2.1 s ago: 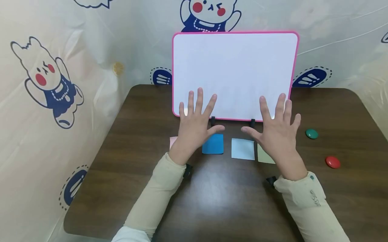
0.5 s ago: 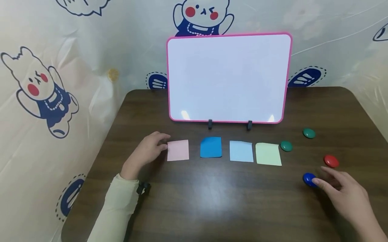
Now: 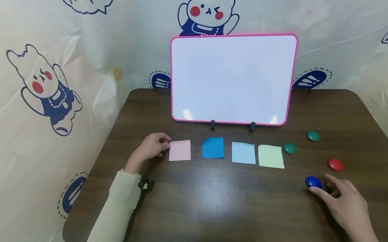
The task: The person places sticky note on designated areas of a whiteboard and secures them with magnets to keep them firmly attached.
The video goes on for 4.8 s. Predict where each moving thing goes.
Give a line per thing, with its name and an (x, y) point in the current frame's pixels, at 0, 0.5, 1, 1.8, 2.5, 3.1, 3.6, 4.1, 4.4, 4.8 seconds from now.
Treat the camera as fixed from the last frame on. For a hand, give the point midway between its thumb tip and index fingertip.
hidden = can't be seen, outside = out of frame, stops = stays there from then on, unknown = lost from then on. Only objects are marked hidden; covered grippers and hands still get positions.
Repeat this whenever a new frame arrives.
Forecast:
pink sticky note: (180, 151) (180, 151) (179, 153) (180, 149) (182, 141) (183, 133) (183, 130) (183, 129) (184, 125) (187, 121)
left hand: (164, 144) (166, 145) (166, 145) (167, 140) (169, 131) (169, 124) (167, 120) (167, 119) (168, 115) (170, 111)

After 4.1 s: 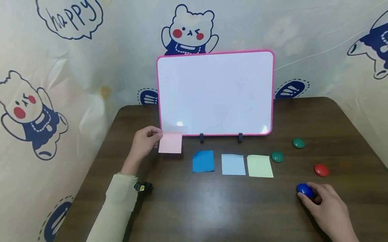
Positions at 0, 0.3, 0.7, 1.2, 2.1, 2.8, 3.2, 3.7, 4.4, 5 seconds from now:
pink sticky note: (170, 143) (172, 139) (174, 135) (173, 128) (175, 114) (176, 105) (176, 99) (175, 90) stops
left hand: (156, 133) (156, 130) (158, 126) (157, 118) (158, 106) (159, 97) (159, 90) (159, 82) stops

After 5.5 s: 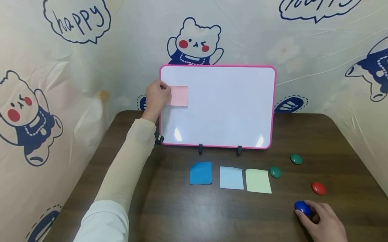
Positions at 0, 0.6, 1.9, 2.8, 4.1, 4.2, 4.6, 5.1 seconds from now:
blue round magnet: (303, 208) (302, 209) (302, 208) (290, 182) (248, 145) (245, 143) (232, 135) (217, 119)
right hand: (296, 208) (296, 207) (296, 207) (282, 182) (242, 147) (238, 145) (226, 136) (210, 120)

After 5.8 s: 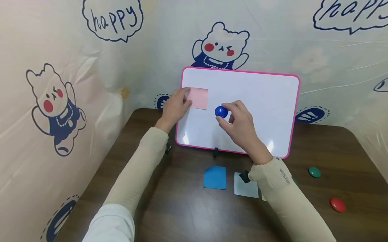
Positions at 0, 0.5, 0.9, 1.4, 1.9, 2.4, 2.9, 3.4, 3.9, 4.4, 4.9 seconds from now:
blue round magnet: (221, 112) (206, 103) (198, 96) stops
left hand: (185, 94) (185, 94) (185, 95) (185, 95) (185, 95) (185, 95) (185, 95) (185, 98) (191, 112) (193, 134) (201, 153)
right hand: (213, 112) (198, 103) (190, 96) (190, 94) (189, 92) (190, 92) (189, 93) (195, 94) (218, 105) (261, 129) (311, 161)

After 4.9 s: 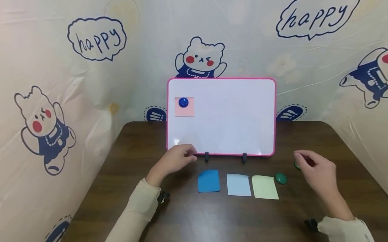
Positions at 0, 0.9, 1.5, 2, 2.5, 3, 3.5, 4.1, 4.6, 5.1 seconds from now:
bright blue sticky note: (209, 182) (209, 182) (209, 182) (209, 181) (208, 181) (209, 178) (208, 174) (207, 165) (207, 159) (209, 149)
left hand: (191, 157) (198, 169) (199, 172) (198, 173) (198, 170) (199, 167) (198, 163) (196, 155) (195, 150) (196, 139)
right hand: (290, 154) (327, 184) (324, 186) (320, 189) stops

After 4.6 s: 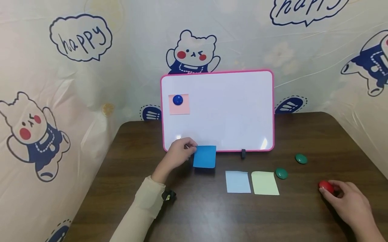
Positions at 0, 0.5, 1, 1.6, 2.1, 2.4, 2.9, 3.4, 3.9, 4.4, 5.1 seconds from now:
bright blue sticky note: (205, 157) (207, 146) (209, 135) (209, 123) (206, 114) (205, 109) (205, 105) stops
red round magnet: (326, 188) (326, 187) (327, 187) (327, 187) (327, 187) (327, 188) (327, 188) (327, 187) (315, 171) (283, 146) (252, 122)
left hand: (191, 148) (191, 138) (192, 127) (193, 114) (190, 105) (189, 101) (189, 97) stops
right hand: (321, 186) (321, 186) (322, 186) (322, 186) (322, 186) (322, 186) (321, 186) (321, 185) (307, 172) (276, 149) (245, 125)

